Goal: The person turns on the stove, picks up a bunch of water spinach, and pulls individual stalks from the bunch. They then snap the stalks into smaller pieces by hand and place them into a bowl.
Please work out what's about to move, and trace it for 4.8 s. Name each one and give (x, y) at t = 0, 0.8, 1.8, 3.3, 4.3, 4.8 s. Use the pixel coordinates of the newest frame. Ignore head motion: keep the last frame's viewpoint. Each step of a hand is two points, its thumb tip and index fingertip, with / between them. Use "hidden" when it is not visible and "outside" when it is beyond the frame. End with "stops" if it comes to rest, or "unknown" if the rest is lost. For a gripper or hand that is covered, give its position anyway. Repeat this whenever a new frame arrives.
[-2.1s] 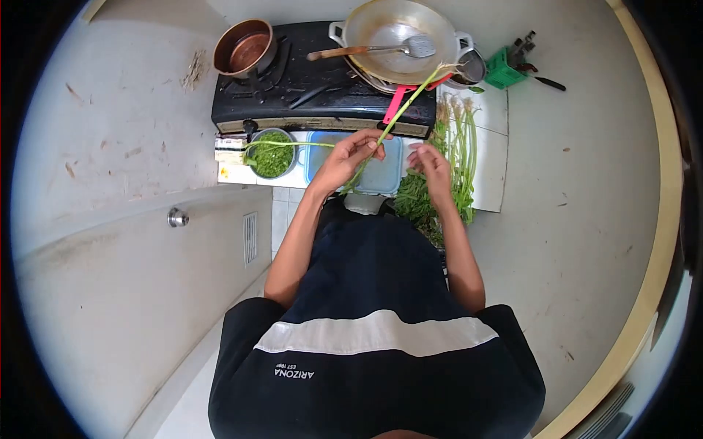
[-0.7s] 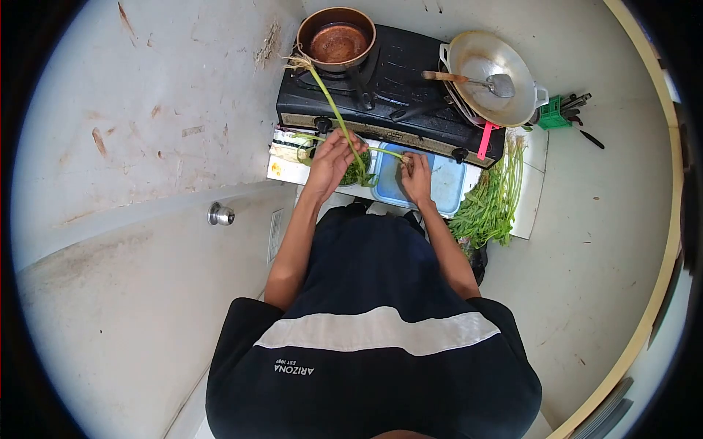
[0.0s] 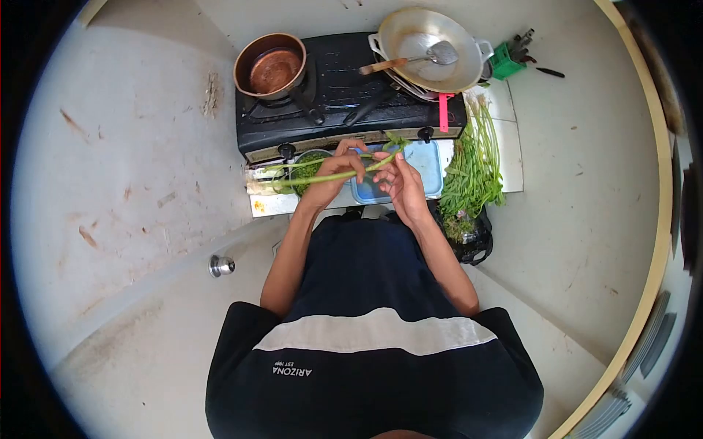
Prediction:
water spinach stalk: (343, 175) (393, 168) (394, 156) (453, 170) (421, 195) (407, 192)
left hand: (362, 169)/(361, 179) (331, 182)/(339, 182) (392, 155)/(401, 151) (451, 148)/(456, 141) (414, 180)/(415, 176) (400, 178)/(401, 175)
right hand: (395, 153)/(379, 156) (409, 152)/(394, 148) (413, 142)/(411, 141) (463, 169)/(462, 163) (439, 156)/(437, 154) (436, 169)/(437, 166)

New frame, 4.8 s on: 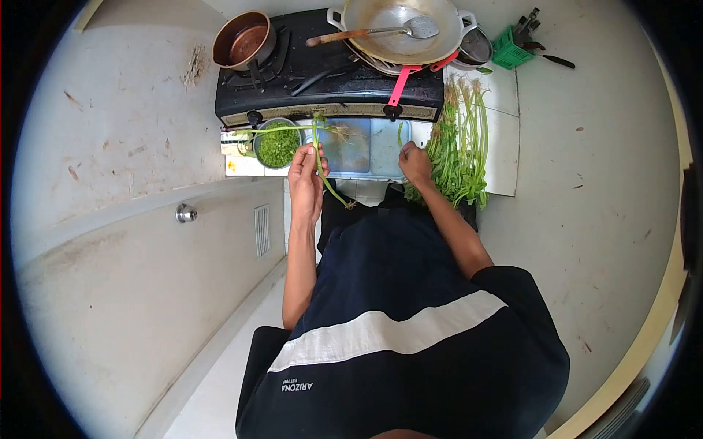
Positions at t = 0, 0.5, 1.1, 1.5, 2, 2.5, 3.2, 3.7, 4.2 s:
water spinach stalk: (320, 162) (300, 145) (289, 142) (295, 134) (317, 131) (321, 144) (339, 151) (356, 158) (348, 155)
left hand: (312, 147)/(317, 144) (295, 128)/(301, 127) (286, 124)/(295, 121) (291, 123)/(301, 120) (313, 131)/(323, 119) (318, 137)/(327, 125) (335, 143)/(342, 137) (353, 153)/(359, 138) (346, 150)/(351, 134)
right hand: (403, 150)/(405, 148) (374, 139)/(374, 130) (355, 145)/(350, 128) (348, 140)/(344, 123) (329, 135)/(327, 124) (329, 146)/(329, 138) (397, 150)/(396, 148) (413, 139)/(412, 130) (402, 160)/(402, 153)

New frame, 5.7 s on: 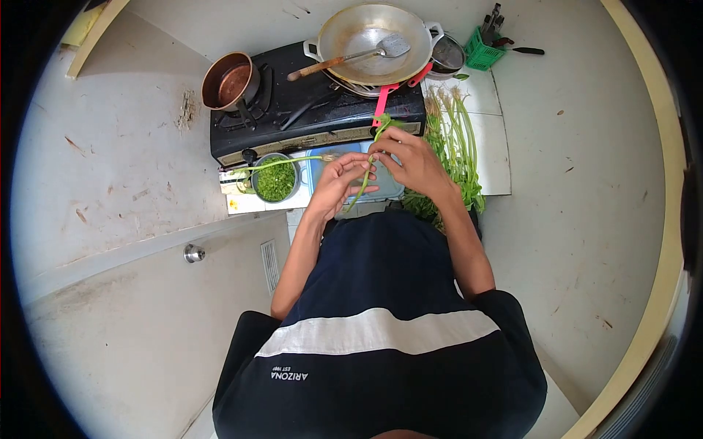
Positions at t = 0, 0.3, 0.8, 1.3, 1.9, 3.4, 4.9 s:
water spinach stalk: (367, 173) (366, 168) (367, 166) (374, 173) (360, 171) (344, 169) (358, 192)
left hand: (366, 161)/(372, 158) (361, 155)/(368, 154) (362, 155)/(367, 154) (375, 159)/(375, 160) (359, 161)/(361, 158) (343, 163)/(350, 159) (356, 185)/(358, 178)
right hand: (381, 153)/(376, 147) (379, 156)/(376, 149) (384, 167)/(383, 162) (385, 167)/(385, 158) (404, 162)/(404, 160) (387, 163)/(382, 154) (363, 186)/(365, 179)

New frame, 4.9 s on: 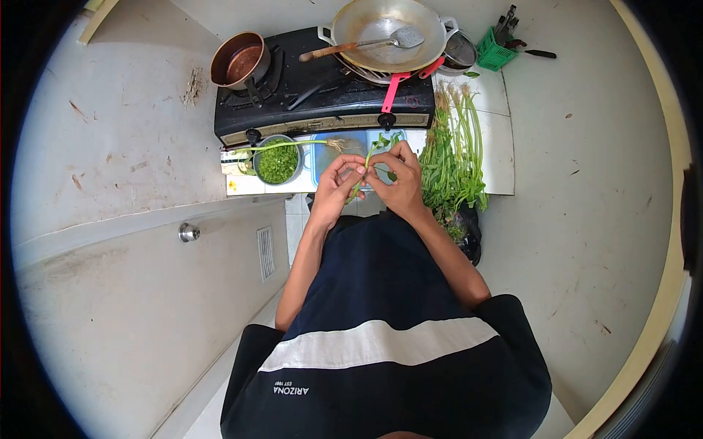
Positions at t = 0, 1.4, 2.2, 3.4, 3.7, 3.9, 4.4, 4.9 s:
water spinach stalk: (364, 173) (341, 165) (351, 167) (353, 167) (346, 164) (347, 164) (346, 163) (352, 160)
left hand: (363, 166)/(365, 159) (340, 156)/(348, 148) (349, 155)/(360, 153) (356, 155)/(364, 157) (346, 150)/(355, 150) (347, 149)/(355, 149) (346, 149)/(355, 147) (352, 147)/(358, 139)
right hand: (370, 167)/(373, 160) (400, 172)/(403, 164) (369, 146)/(367, 135) (386, 136)/(387, 133) (401, 148)/(399, 144) (405, 151)/(400, 145) (404, 157)/(404, 152) (403, 169)/(401, 166)

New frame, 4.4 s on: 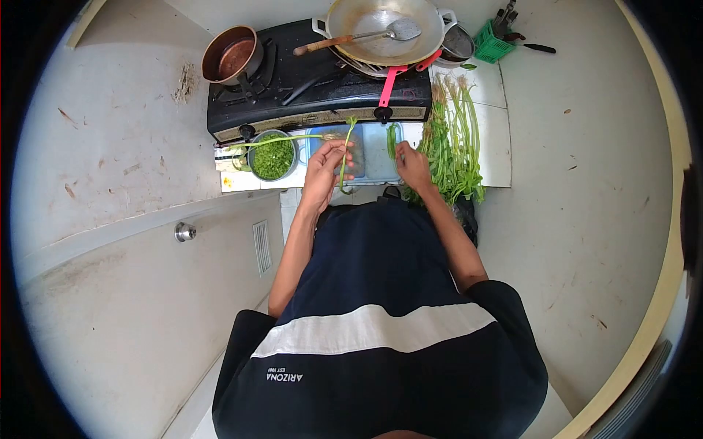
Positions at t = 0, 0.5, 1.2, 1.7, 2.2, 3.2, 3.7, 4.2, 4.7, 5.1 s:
left hand: (344, 146)/(352, 143) (349, 144)/(356, 135) (354, 148)/(356, 146) (353, 157)/(355, 152) (354, 155)/(356, 150) (357, 156)/(359, 151) (361, 157)/(361, 152) (349, 150)/(352, 149) (346, 144)/(350, 141) (347, 142)/(350, 140)
right hand: (401, 151)/(401, 146) (400, 163)/(398, 159) (382, 134)/(373, 123) (379, 137)/(377, 130) (376, 144)/(377, 135) (374, 147)/(373, 140) (376, 151)/(376, 144) (399, 136)/(399, 134) (402, 140)/(401, 134) (397, 156)/(397, 153)

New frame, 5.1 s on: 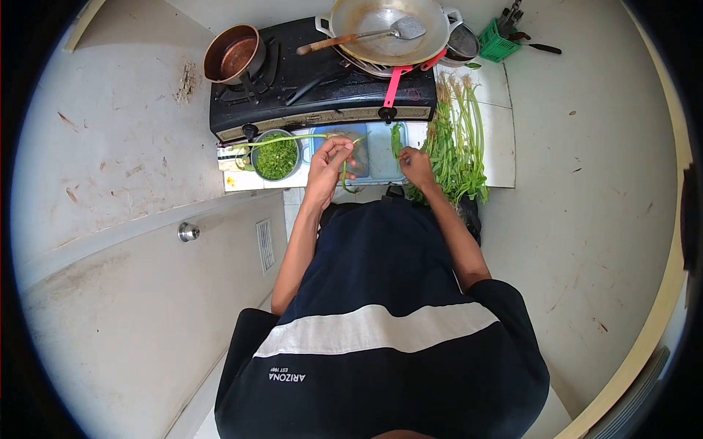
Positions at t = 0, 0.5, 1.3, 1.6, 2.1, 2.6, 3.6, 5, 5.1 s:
water spinach stalk: (345, 164) (353, 162) (351, 164) (329, 167) (289, 169) (271, 154) (271, 151) (265, 153) (265, 153)
water spinach stalk: (285, 138) (285, 138) (285, 138) (285, 138) (285, 138) (285, 138) (285, 138) (242, 140) (240, 128)
left hand: (351, 144)/(354, 142) (358, 140)/(362, 142) (364, 148)/(368, 145) (337, 149)/(341, 145) (283, 145)/(288, 143) (236, 136)/(237, 133) (223, 156)/(226, 153) (247, 158)/(258, 154) (239, 148)/(250, 140)
right hand: (402, 157)/(401, 153) (393, 128)/(393, 118) (379, 148)/(381, 139) (385, 144)/(386, 139) (373, 144)/(371, 138) (328, 185)/(318, 174) (334, 152)/(330, 141) (255, 138)/(251, 131) (255, 132)/(252, 125)

